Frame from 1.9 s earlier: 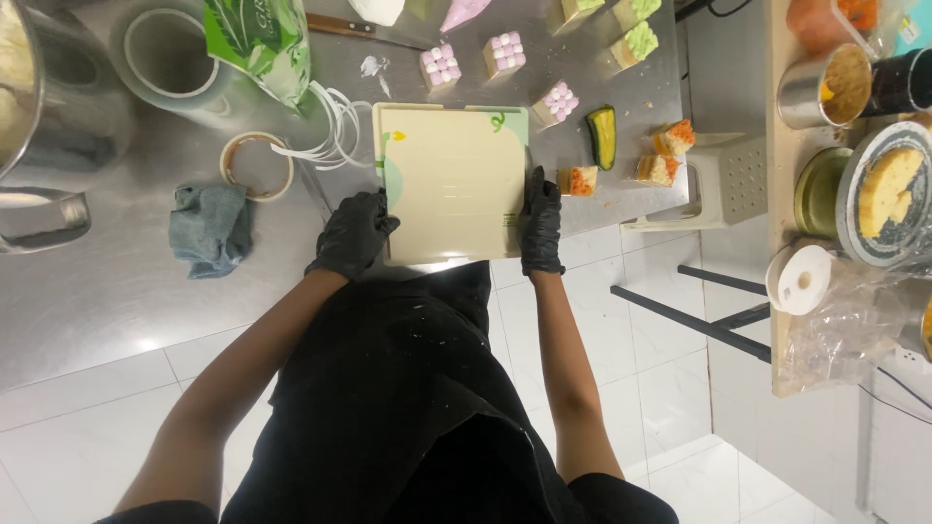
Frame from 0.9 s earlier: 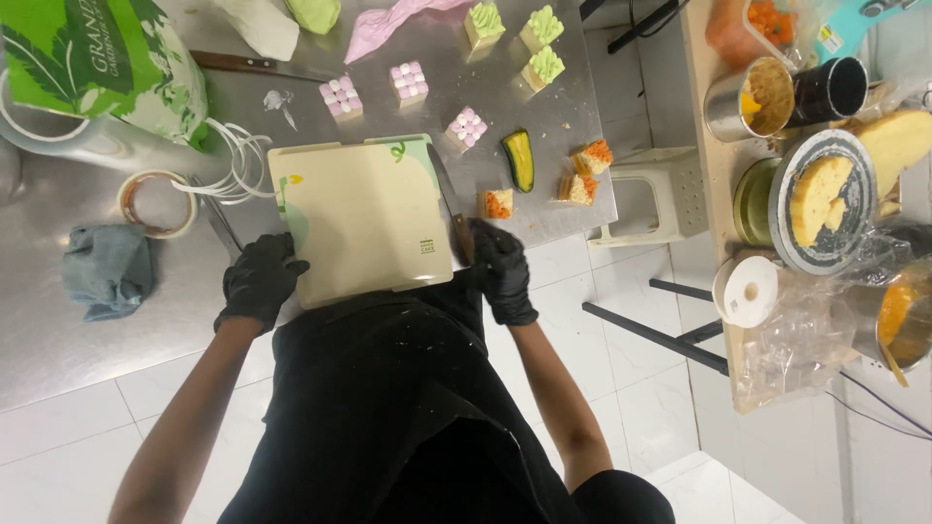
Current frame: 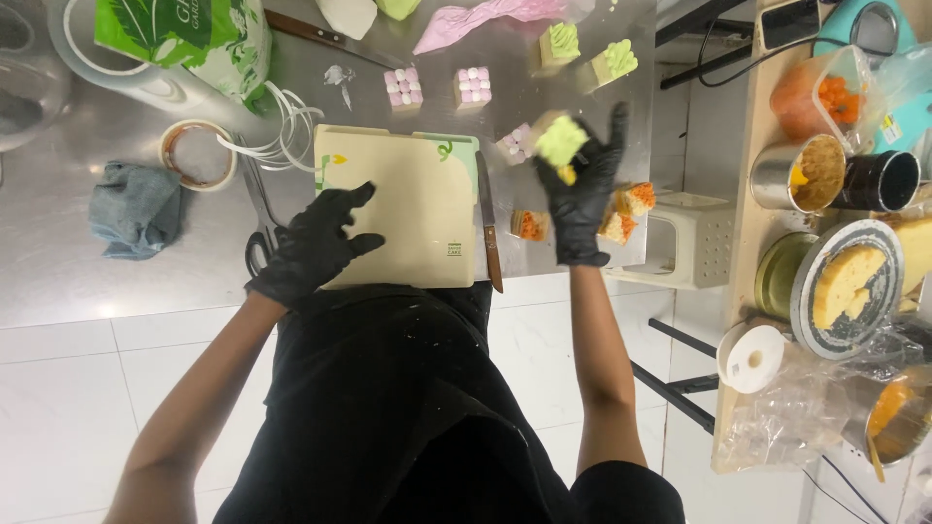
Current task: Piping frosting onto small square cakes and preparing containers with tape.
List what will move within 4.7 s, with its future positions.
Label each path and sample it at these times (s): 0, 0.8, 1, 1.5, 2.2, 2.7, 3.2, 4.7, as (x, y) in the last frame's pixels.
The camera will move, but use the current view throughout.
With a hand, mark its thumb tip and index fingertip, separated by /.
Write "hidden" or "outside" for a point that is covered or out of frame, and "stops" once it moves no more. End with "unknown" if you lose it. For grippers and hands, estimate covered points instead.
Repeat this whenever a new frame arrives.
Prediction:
green-frosted square cake: (558, 138) (329, 181) (329, 177) (335, 183) (337, 186) (333, 186) (328, 192) (328, 192)
green-frosted square cake: (612, 63) (612, 63) (612, 63) (612, 63) (612, 63) (612, 63) (606, 85) (379, 333)
left hand: (378, 243)/(369, 187) (335, 206)/(322, 155) (335, 201)/(328, 151) (337, 206)/(335, 157) (338, 207)/(335, 161) (335, 207)/(335, 161) (317, 220)/(310, 155) (365, 342)/(394, 262)
right hand: (543, 156)/(613, 113) (418, 265)/(430, 228) (434, 274)/(443, 247) (437, 277)/(455, 242) (436, 277)/(445, 248) (596, 139)/(643, 114) (589, 98)/(652, 77) (401, 362)/(422, 244)

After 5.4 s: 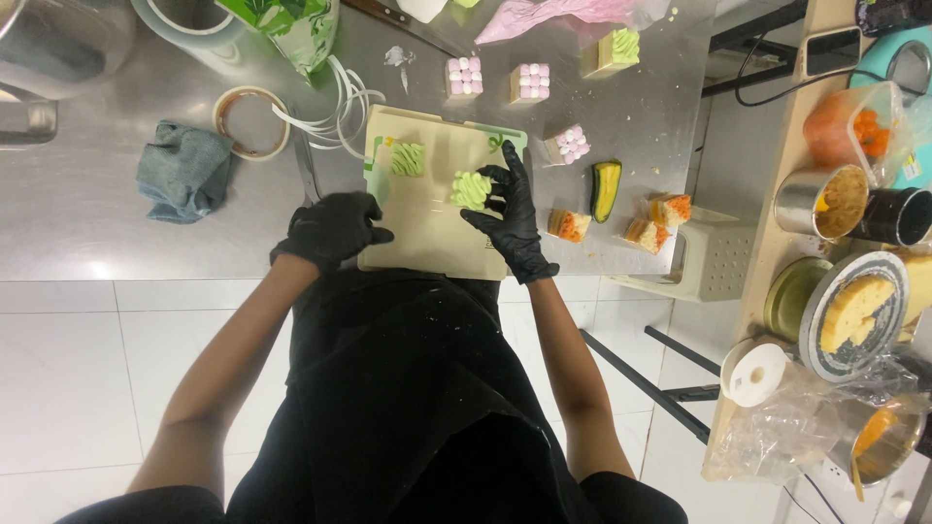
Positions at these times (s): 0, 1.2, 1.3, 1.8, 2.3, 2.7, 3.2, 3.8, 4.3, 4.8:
green-frosted square cake: (408, 159) (407, 158) (407, 158) (406, 158) (407, 159) (405, 160) (407, 161) (470, 164) stops
green-frosted square cake: (470, 189) (442, 164) (443, 164) (442, 161) (441, 161) (440, 163) (444, 165) (506, 171) stops
left hand: (397, 242)/(381, 222) (400, 181)/(394, 104) (401, 182)/(395, 104) (400, 183)/(391, 107) (400, 185)/(393, 107) (398, 185)/(392, 110) (400, 187)/(395, 111) (402, 171)/(398, 92) (398, 138)/(396, 51) (394, 132)/(392, 47)
right hand: (462, 216)/(506, 147) (438, 190)/(472, 123) (437, 191)/(471, 123) (437, 190)/(470, 122) (436, 191)/(470, 123) (436, 191)/(469, 123) (438, 193)/(471, 125) (474, 202)/(519, 154) (474, 238)/(503, 218) (488, 231)/(519, 208)

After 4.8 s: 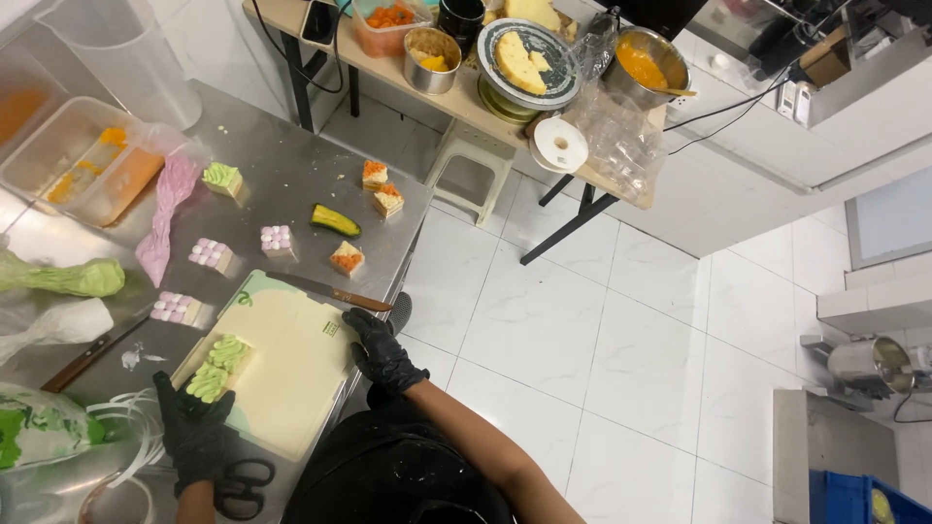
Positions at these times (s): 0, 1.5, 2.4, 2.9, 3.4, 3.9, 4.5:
green-frosted square cake: (223, 179) (223, 179) (223, 179) (223, 179) (223, 179) (223, 179) (268, 178)
pink piping bag: (167, 207) (167, 207) (167, 207) (213, 191) (125, 165) (124, 249) (124, 249)
left hand: (233, 401)/(159, 377) (231, 411)/(158, 383) (151, 365)/(147, 345) (203, 242)/(187, 238) (156, 214)/(147, 211) (134, 228)/(63, 239) (290, 199)/(204, 162)
right hand: (358, 349)/(346, 316) (360, 340)/(361, 335) (380, 366)/(367, 338) (398, 367)/(389, 338) (404, 370)/(396, 338) (403, 364)/(396, 332) (401, 357)/(391, 327)

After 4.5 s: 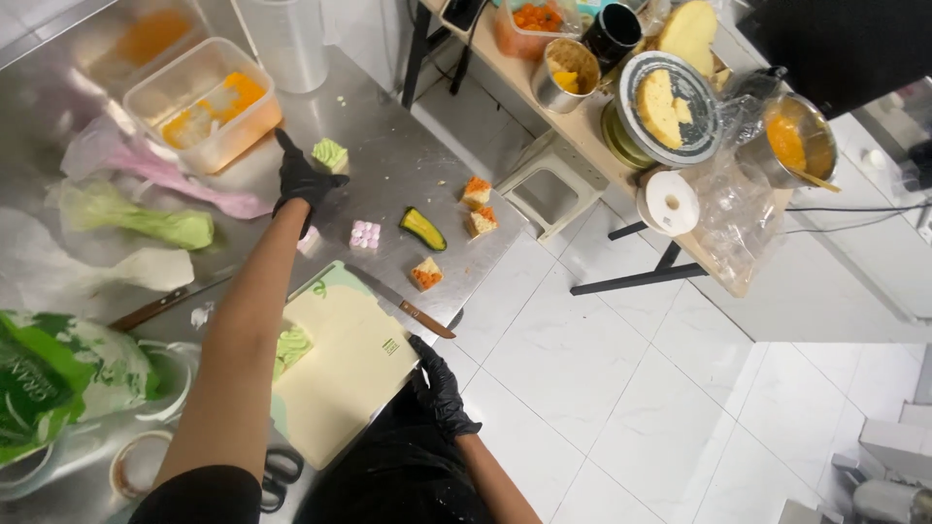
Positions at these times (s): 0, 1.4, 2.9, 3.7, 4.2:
green-frosted square cake: (329, 157) (427, 475) outside outside outside
left hand: (345, 182)/(271, 128) (402, 483)/(416, 373) outside/(418, 501) outside outside
right hand: (417, 372)/(415, 340) (467, 435)/(485, 393) outside/(524, 457) outside outside

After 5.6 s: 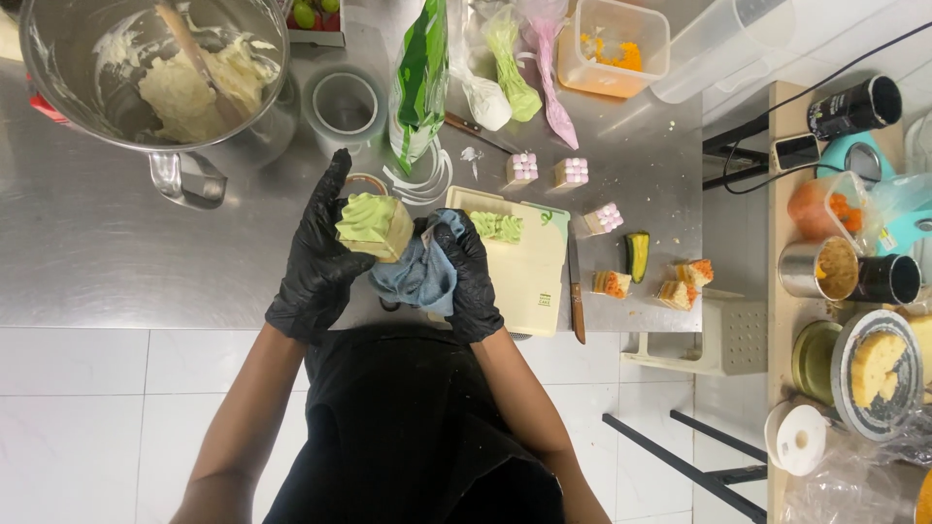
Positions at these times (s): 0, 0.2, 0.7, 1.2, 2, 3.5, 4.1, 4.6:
green-frosted square cake: (508, 229) (508, 229) (508, 229) (508, 229) (508, 229) (505, 237) (514, 241) (588, 212)
green-frosted square cake: (373, 226) (386, 234) (368, 216) (466, 273) (556, 312) (461, 293) stops
blue-grey cloth: (419, 271) (420, 275) (361, 297) (348, 277) stops
left hand: (381, 266)/(345, 160) (396, 271)/(356, 162) (382, 247)/(317, 154) (454, 300)/(433, 194) (481, 323)/(493, 242) (454, 314)/(464, 278) stops
right hand: (439, 232)/(434, 221) (438, 234)/(431, 220) (368, 270)/(381, 243) (474, 327)/(486, 258) (531, 331)/(566, 289) (491, 258)/(530, 203) (498, 262)/(535, 212) (567, 236)/(614, 191)

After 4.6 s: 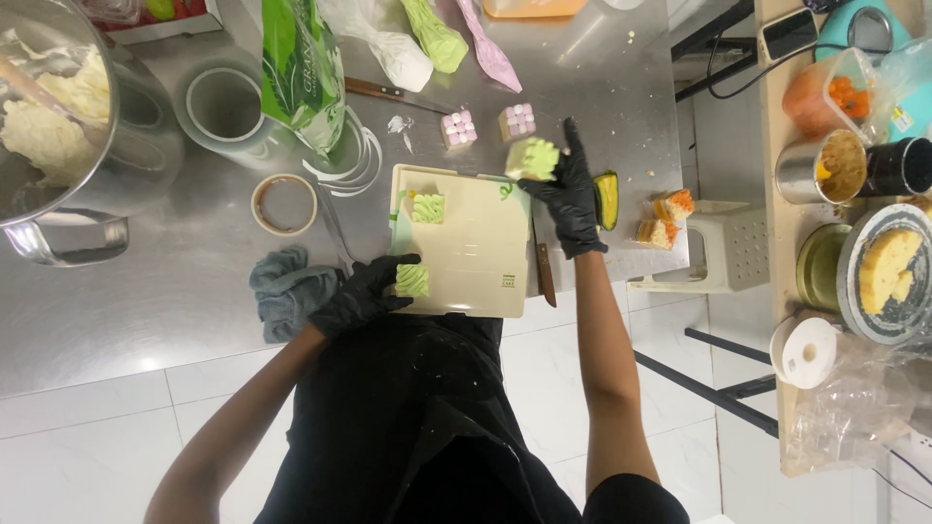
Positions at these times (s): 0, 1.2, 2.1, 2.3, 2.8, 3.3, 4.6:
green-frosted square cake: (427, 208) hidden (430, 209) (427, 217) (437, 212) (475, 219) (419, 167)
green-frosted square cake: (533, 159) (627, 127) stops
green-frosted square cake: (412, 279) (577, 101) stops
left hand: (411, 303)/(418, 259) (531, 105)/(541, 76) (427, 230)/(411, 160) (426, 235)/(410, 168) (437, 237)/(421, 160) (470, 241)/(465, 170) (427, 194)/(398, 129)
right hand: (518, 189)/(564, 124) (603, 153)/(655, 121) (427, 232)/(454, 165) (425, 236)/(451, 174) (500, 244)/(528, 205) (517, 292)/(534, 257) (500, 248)/(525, 218)

